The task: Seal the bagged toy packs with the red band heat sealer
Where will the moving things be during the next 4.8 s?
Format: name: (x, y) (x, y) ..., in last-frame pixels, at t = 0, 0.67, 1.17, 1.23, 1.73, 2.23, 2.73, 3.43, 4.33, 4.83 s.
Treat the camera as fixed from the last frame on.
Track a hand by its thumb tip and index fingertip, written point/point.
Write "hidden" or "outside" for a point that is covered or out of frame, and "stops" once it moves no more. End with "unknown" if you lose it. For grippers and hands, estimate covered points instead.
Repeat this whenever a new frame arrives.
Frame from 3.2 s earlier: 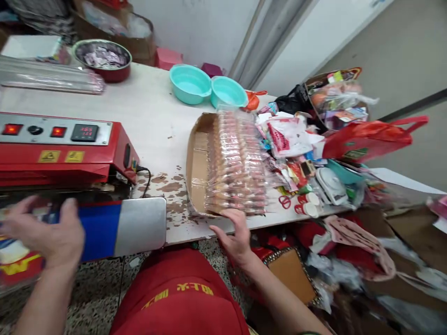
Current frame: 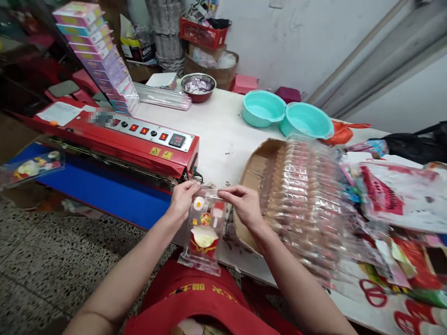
bagged toy food pack: (205, 231) (182, 227) (176, 226) (175, 226) (164, 216) (140, 199) hidden hidden hidden hidden
bagged toy food pack: hidden hidden hidden hidden hidden hidden (294, 233) (207, 227) (184, 225) (185, 228)
left hand: (205, 181)/(202, 188) (188, 205)/(180, 194) (180, 191)/(179, 193) (180, 191)/(178, 194) (171, 190)/(166, 188) (185, 196)/(180, 182) (278, 224)/(281, 224) (213, 183)/(206, 186) (188, 209)/(185, 204) (188, 211)/(184, 206)
right hand: (220, 192)/(222, 192) (194, 193)/(199, 195) (191, 194)/(196, 195) (190, 195)/(195, 195) (184, 183)/(191, 183) (272, 263)/(285, 256) (302, 250)/(310, 248) (222, 192)/(226, 192) (197, 214)/(210, 186) (198, 209)/(207, 188)

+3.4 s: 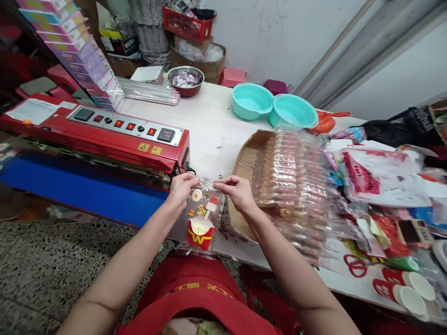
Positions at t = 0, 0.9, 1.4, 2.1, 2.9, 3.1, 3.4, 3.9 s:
bagged toy food pack: (201, 219) (179, 219) (179, 223) (181, 221) (177, 224) (180, 226) (178, 228) (171, 229)
left hand: (205, 175)/(198, 179) (181, 204)/(178, 199) (182, 206)/(177, 201) (180, 205)/(176, 199) (175, 206)/(172, 191) (176, 208)/(170, 185) (177, 204)/(172, 180) (169, 195)/(167, 194)
right hand: (214, 184)/(218, 183) (191, 207)/(203, 179) (192, 203)/(199, 181) (196, 205)/(204, 187) (193, 194)/(193, 185) (190, 192)/(193, 192) (186, 195)/(189, 197) (183, 199)/(184, 200)

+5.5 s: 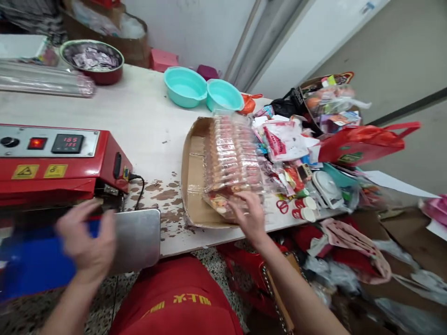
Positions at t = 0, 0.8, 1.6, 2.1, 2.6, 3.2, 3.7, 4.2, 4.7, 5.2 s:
bagged toy food pack: (225, 202) (213, 185) (110, 262) (118, 240) (116, 243) (115, 245) (121, 252) (119, 261) (100, 255) outside
left hand: (111, 213)/(93, 204) (209, 162)/(203, 156) (112, 246)/(115, 222) (128, 236)/(123, 228) (133, 227)/(137, 223) (133, 224)/(135, 222) (126, 232)/(116, 221) (115, 207)/(118, 210) (92, 215)/(87, 213) (101, 214)/(77, 201)
right hand: (230, 201)/(233, 193) (229, 165)/(232, 168) (141, 205)/(143, 208) (140, 219)/(146, 207) (142, 219)/(135, 218) (145, 217)/(146, 218) (147, 221)/(156, 222) (130, 214)/(142, 211) (108, 201)/(125, 195) (193, 240)/(196, 238)

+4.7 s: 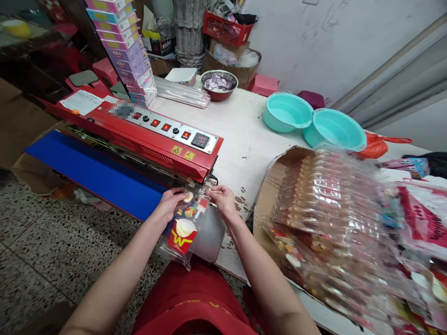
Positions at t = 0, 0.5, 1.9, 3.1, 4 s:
bagged toy food pack: (186, 226) (161, 204) hidden hidden hidden
bagged toy food pack: (290, 251) (290, 251) (215, 233) (197, 221) (196, 223)
left hand: (192, 193)/(186, 190) (205, 198)/(199, 182) (216, 239)/(218, 226) (144, 210)/(137, 205) (198, 238)/(202, 215)
right hand: (205, 189)/(213, 190) (267, 274)/(269, 274) (264, 216)/(253, 217) (231, 219)/(236, 223) (225, 224)/(221, 219)

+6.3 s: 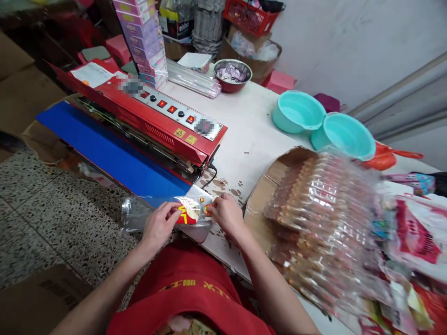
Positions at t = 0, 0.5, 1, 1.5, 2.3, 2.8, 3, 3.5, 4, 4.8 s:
bagged toy food pack: (184, 211) (185, 210) (185, 210) (186, 211) (191, 209) stops
left hand: (180, 209)/(182, 207) (188, 223)/(187, 203) (188, 222)/(187, 203) (188, 222)/(187, 203) (188, 222)/(187, 203) (188, 222)/(188, 202) (197, 221)/(204, 202) (199, 220)/(208, 205) (193, 211)/(197, 212) (194, 208)/(196, 208)
right hand: (211, 207)/(214, 209) (204, 206)/(203, 205) (196, 208)/(199, 208) (202, 206)/(203, 205) (225, 207)/(222, 203) (207, 205)/(221, 195) (206, 204)/(222, 194) (209, 202)/(222, 195) (205, 202)/(220, 193) (205, 200)/(218, 192)

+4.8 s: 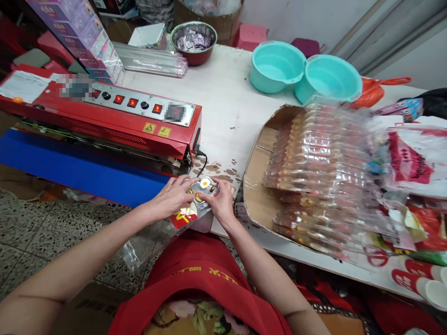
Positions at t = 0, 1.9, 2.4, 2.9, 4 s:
bagged toy food pack: (189, 207) (151, 196) hidden hidden hidden
bagged toy food pack: hidden hidden (312, 192) (333, 187) (201, 209)
left hand: (190, 204)/(192, 203) (146, 169)/(139, 166) (294, 199)/(313, 192) (337, 173)/(314, 169) (217, 185)/(204, 170)
right hand: (199, 193)/(211, 180) (202, 169)/(209, 167) (318, 196)/(323, 188) (373, 183)/(369, 186) (224, 178)/(226, 181)

